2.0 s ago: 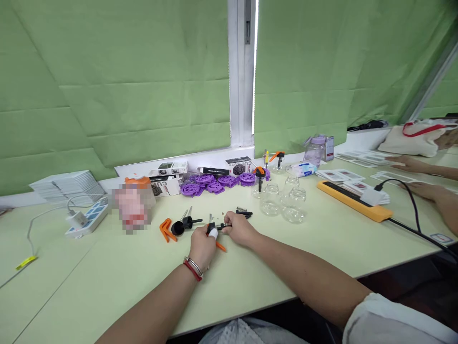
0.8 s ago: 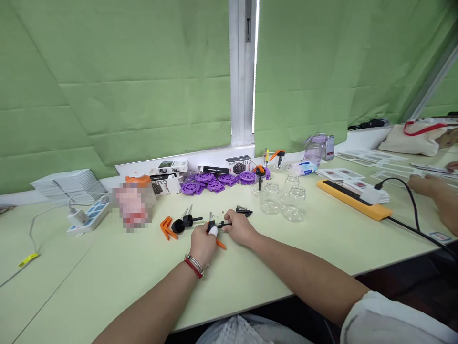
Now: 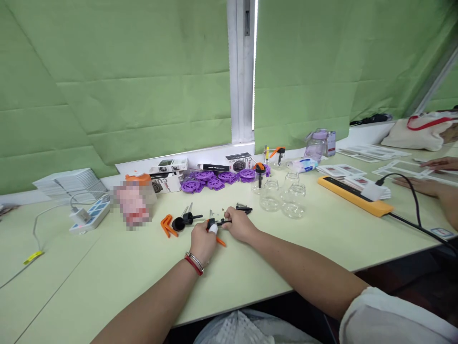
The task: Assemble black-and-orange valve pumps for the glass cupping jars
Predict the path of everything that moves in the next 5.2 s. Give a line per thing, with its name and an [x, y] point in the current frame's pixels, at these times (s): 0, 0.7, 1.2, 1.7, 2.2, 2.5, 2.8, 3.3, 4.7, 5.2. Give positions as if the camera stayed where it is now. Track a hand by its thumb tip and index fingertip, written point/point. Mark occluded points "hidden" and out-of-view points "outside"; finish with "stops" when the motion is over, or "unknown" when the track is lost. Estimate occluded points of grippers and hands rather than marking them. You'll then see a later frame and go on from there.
black pump body: [211, 224] [211, 224] [203, 225] [200, 227] stops
orange trigger lever: [221, 242] [221, 241] [211, 246] [212, 241] [218, 237] stops
black intake tube: [225, 221] [226, 220] [232, 221] [246, 219] [249, 218] [253, 215] [250, 217] stops
left hand: [216, 225]/[218, 226] [216, 226]/[218, 225] [209, 227]/[203, 229] [209, 228]/[201, 230] [235, 224]/[237, 225] [228, 225]/[230, 227] [226, 222]/[228, 224] [226, 205]/[228, 206] [230, 197]/[231, 198] [231, 199]/[234, 198]
right hand: [223, 227]/[225, 219] [224, 227]/[225, 219] [231, 226]/[232, 223] [246, 223]/[245, 220] [247, 223]/[245, 221] [250, 220]/[248, 218] [248, 221]/[245, 218] [246, 211]/[240, 208] stops

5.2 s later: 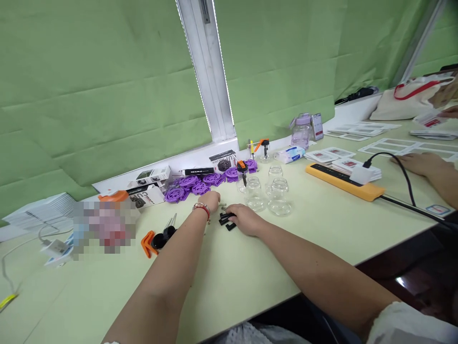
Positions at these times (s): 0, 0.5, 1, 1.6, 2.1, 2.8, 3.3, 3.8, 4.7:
black pump body: [179, 245] [179, 245] [179, 245] [187, 249] [187, 251] [161, 248] [157, 243] [174, 209] [165, 228]
orange trigger lever: [192, 256] [192, 256] [192, 256] [176, 282] [165, 281] [147, 280] [158, 266] [134, 246] hidden
left hand: [215, 205]/[219, 203] [218, 207]/[225, 205] [191, 212]/[190, 218] [187, 256]/[188, 248] [190, 257]/[194, 249] [172, 253]/[174, 246] [175, 245]/[173, 236] [137, 245]/[140, 245] [145, 236]/[144, 237]
right hand: [230, 218]/[224, 215] [230, 219]/[225, 216] [229, 217]/[225, 216] [208, 239]/[208, 245] [195, 246]/[203, 254] [192, 231]/[192, 234] [172, 237]/[180, 244] [186, 208]/[188, 207] [217, 178]/[220, 170]

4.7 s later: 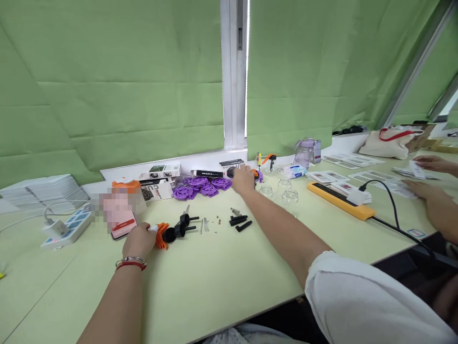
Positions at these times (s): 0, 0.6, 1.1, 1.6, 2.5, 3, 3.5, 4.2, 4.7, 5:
black-and-orange pump head: [253, 174] [235, 192] [207, 220] [159, 221] [189, 234] [187, 231] [186, 232] [184, 231] [177, 230] [171, 227]
clear jar: hidden hidden [209, 248] [172, 260] [188, 282] [188, 274] [188, 273] [188, 272] [187, 267] [191, 253]
black intake tube: hidden hidden hidden [166, 254] [185, 273] [185, 268] [185, 266] [187, 266] [185, 260] [187, 248]
left hand: [156, 227]/[153, 229] [156, 219]/[153, 215] [216, 243]/[205, 202] [158, 224]/[177, 208] [188, 233]/[200, 234] [193, 226]/[196, 233] [191, 225]/[195, 231] [190, 226]/[194, 231] [181, 223]/[186, 223] [174, 220]/[178, 220]
right hand: [231, 181]/[234, 174] [248, 172]/[249, 166] [198, 231]/[207, 211] [229, 230]/[226, 236] [216, 211]/[220, 224] [218, 218]/[223, 224] [218, 215]/[223, 223] [217, 214]/[220, 219] [226, 223]/[222, 227] [227, 227]/[224, 230]

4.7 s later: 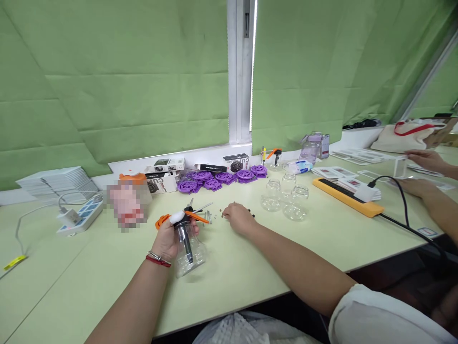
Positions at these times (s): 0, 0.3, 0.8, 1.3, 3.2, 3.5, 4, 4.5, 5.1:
clear jar: [190, 255] [193, 243] [206, 231] [209, 227] [290, 216] [279, 206] [274, 204] stops
black intake tube: [188, 249] [190, 239] [202, 227] [202, 225] stops
left hand: [184, 214]/[189, 215] [177, 211]/[182, 211] [178, 211]/[182, 206] [186, 208]/[185, 219] [180, 207]/[179, 214] stops
right hand: [228, 216]/[225, 220] [229, 220]/[226, 222] [211, 219]/[208, 224] [207, 248]/[205, 212] [284, 227]/[294, 207] [275, 217]/[284, 199] [254, 214]/[255, 202] [229, 216]/[232, 217] [227, 212]/[226, 215]

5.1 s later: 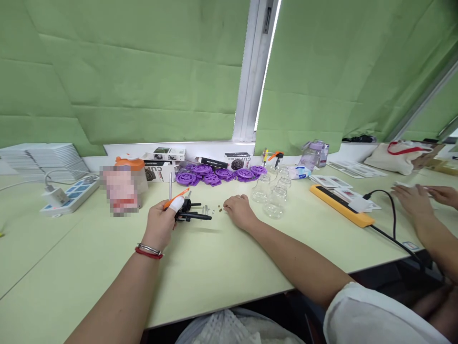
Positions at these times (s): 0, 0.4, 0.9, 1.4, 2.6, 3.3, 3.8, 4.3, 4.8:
black intake tube: [243, 217] [243, 217] [243, 217] [235, 211] [240, 210] stops
black-and-orange pump head: [177, 210] [177, 210] [178, 210] [178, 210] [186, 216] [199, 211] [196, 218] [202, 224] [204, 222]
black intake tube: [202, 217] [202, 217] [203, 218] [203, 219] [211, 227] [216, 220] stops
left hand: [183, 198]/[180, 207] [183, 199]/[180, 207] [184, 200]/[182, 207] [184, 201]/[182, 208] [196, 208]/[192, 216] [205, 222]/[202, 195] [207, 220]/[202, 214] [213, 225]/[209, 230] [211, 224]/[207, 230]
right hand: [226, 208]/[224, 211] [225, 213]/[222, 217] [242, 212]/[240, 200] [230, 215]/[227, 202] [238, 195]/[228, 199] [219, 216]/[218, 230] [221, 227]/[215, 228] [224, 222]/[218, 218] [223, 220]/[216, 217]

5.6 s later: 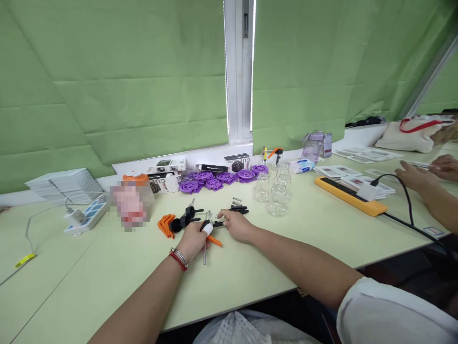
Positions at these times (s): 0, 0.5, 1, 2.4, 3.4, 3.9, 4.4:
black-and-orange pump head: [206, 226] [205, 227] [206, 225] [206, 226] [197, 230] [193, 230] [193, 230]
black intake tube: [219, 224] [219, 225] [219, 224] [220, 223] [233, 225] [241, 219] [243, 220]
left hand: [214, 229]/[211, 234] [212, 228]/[211, 233] [214, 227]/[210, 233] [212, 227]/[211, 232] [202, 227]/[195, 230] [222, 243]/[230, 243] [226, 226]/[229, 222]
right hand: [226, 224]/[219, 222] [225, 223]/[220, 221] [225, 223]/[220, 221] [226, 224]/[221, 221] [234, 226]/[231, 226] [242, 223]/[239, 223] [245, 222]/[243, 223]

